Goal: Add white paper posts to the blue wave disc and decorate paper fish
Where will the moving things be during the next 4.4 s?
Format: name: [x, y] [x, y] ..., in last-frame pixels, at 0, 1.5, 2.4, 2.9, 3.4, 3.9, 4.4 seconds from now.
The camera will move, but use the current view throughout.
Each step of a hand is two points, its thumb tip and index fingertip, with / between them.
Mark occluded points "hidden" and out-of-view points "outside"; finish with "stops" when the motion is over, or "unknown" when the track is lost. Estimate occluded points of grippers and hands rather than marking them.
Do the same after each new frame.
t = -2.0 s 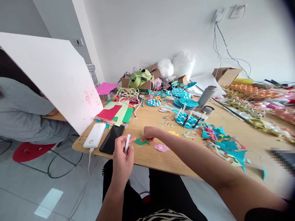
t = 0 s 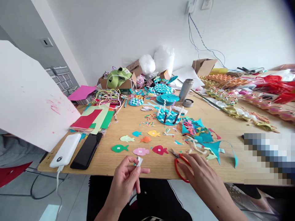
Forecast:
white tape roll: [139, 164] [142, 162] [138, 161] [136, 155] [132, 149] [135, 152] [133, 152]
red-handled scissors: [181, 164] [165, 181] [164, 171] [161, 174] [179, 161] [187, 160] [189, 163]
small white tape piece: hidden hidden [150, 150] [145, 162] [141, 154] [145, 154] [144, 154]
left hand: [142, 165]/[138, 167] [149, 159]/[145, 164] [144, 158]/[140, 159] [146, 157]/[139, 149] [142, 151]/[134, 146] [143, 152]/[136, 148] [140, 153]/[134, 148]
right hand: [182, 163]/[179, 157] [152, 181]/[162, 181] [161, 168]/[164, 171] [160, 172]/[161, 172] [179, 160]/[179, 163] [182, 154]/[183, 159] [145, 155]/[148, 158]

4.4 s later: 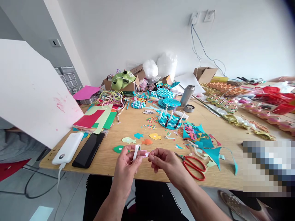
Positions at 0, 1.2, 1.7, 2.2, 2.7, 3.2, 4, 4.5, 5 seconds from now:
white tape roll: [136, 152] [137, 137] [134, 134] [133, 135] [134, 135] [134, 135] [134, 135] [134, 134] [143, 140]
small white tape piece: [147, 155] [150, 141] hidden hidden hidden hidden hidden hidden [149, 143]
left hand: [143, 154]/[137, 149] [141, 145]/[142, 134] [142, 143]/[143, 131] [141, 142]/[143, 131] [141, 142]/[143, 132] [142, 142]/[144, 132] [143, 144]/[144, 132] [143, 143]/[144, 132] [145, 139]/[145, 138]
right hand: [149, 155]/[150, 159] [149, 141]/[151, 142] [151, 140]/[151, 141] [150, 142]/[151, 143] [150, 143]/[153, 145] [149, 143]/[153, 145] [147, 145]/[153, 142] [146, 145]/[153, 141] [149, 136]/[150, 137]

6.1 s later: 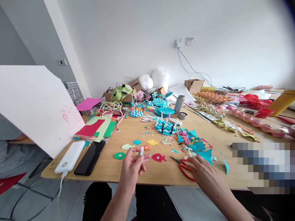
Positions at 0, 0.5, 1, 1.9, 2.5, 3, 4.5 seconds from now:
white tape roll: [141, 153] [145, 153] [148, 155] [146, 157] [147, 157] [147, 156] [144, 150]
red-handled scissors: [184, 166] [184, 168] [170, 179] [164, 176] [166, 175] stops
left hand: [146, 154]/[141, 152] [149, 153]/[145, 154] [151, 153]/[148, 156] [152, 156]/[148, 157] [154, 158]/[149, 158] [154, 157]/[150, 158] [147, 150]/[139, 141]
right hand: [189, 162]/[186, 162] [188, 170]/[184, 172] [166, 182]/[171, 182] [158, 176]/[168, 179] [159, 176]/[170, 180] [161, 176]/[173, 180] [163, 171]/[169, 175]

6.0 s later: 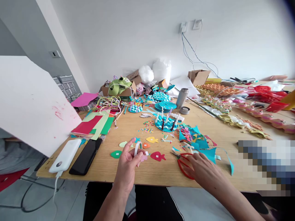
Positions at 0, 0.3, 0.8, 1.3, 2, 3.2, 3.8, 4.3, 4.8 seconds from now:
white tape roll: [138, 149] [136, 148] [130, 141] [105, 115] [102, 124] stops
small white tape piece: [147, 153] [146, 151] [137, 146] [146, 130] [142, 134] [135, 136] [135, 136] [135, 137] hidden
left hand: [144, 151]/[136, 139] [142, 150]/[134, 138] [127, 140]/[124, 133] [110, 119]/[111, 112] [118, 127]/[119, 124] [131, 139]/[134, 133] stops
right hand: [186, 162]/[188, 164] [155, 155]/[156, 160] [137, 147]/[143, 152] [146, 131]/[148, 135] [142, 135]/[143, 138] [139, 138]/[137, 141] stops

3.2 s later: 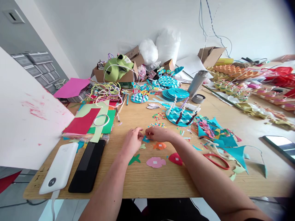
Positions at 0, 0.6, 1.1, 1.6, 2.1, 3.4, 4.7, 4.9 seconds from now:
red-handled scissors: [213, 160] [213, 160] [213, 160] [213, 160] [213, 160] [209, 166] [220, 165] [220, 165]
left hand: [141, 138]/[144, 130] [140, 138]/[144, 130] [140, 138]/[144, 130] [142, 138]/[144, 130] [142, 138]/[143, 127] [140, 134]/[143, 128] [138, 128]/[138, 122] [152, 134]/[153, 139]
right hand: [151, 137]/[148, 140] [150, 137]/[148, 139] [149, 137]/[147, 138] [149, 138]/[147, 138] [149, 138]/[148, 137] [207, 163]/[204, 160] [185, 121]/[185, 125] [177, 120]/[178, 124]

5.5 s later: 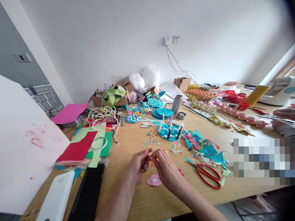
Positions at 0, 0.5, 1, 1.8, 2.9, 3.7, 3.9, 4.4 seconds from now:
left hand: [150, 150]/[152, 149] [151, 149]/[153, 154] [148, 152]/[149, 148] [139, 158]/[147, 157] [155, 165]/[161, 163] [157, 165]/[163, 159] stops
right hand: [154, 158]/[153, 163] [154, 147]/[152, 147] [166, 127]/[166, 131] [168, 135]/[168, 137] [167, 142]/[161, 144] [161, 151]/[164, 149] stops

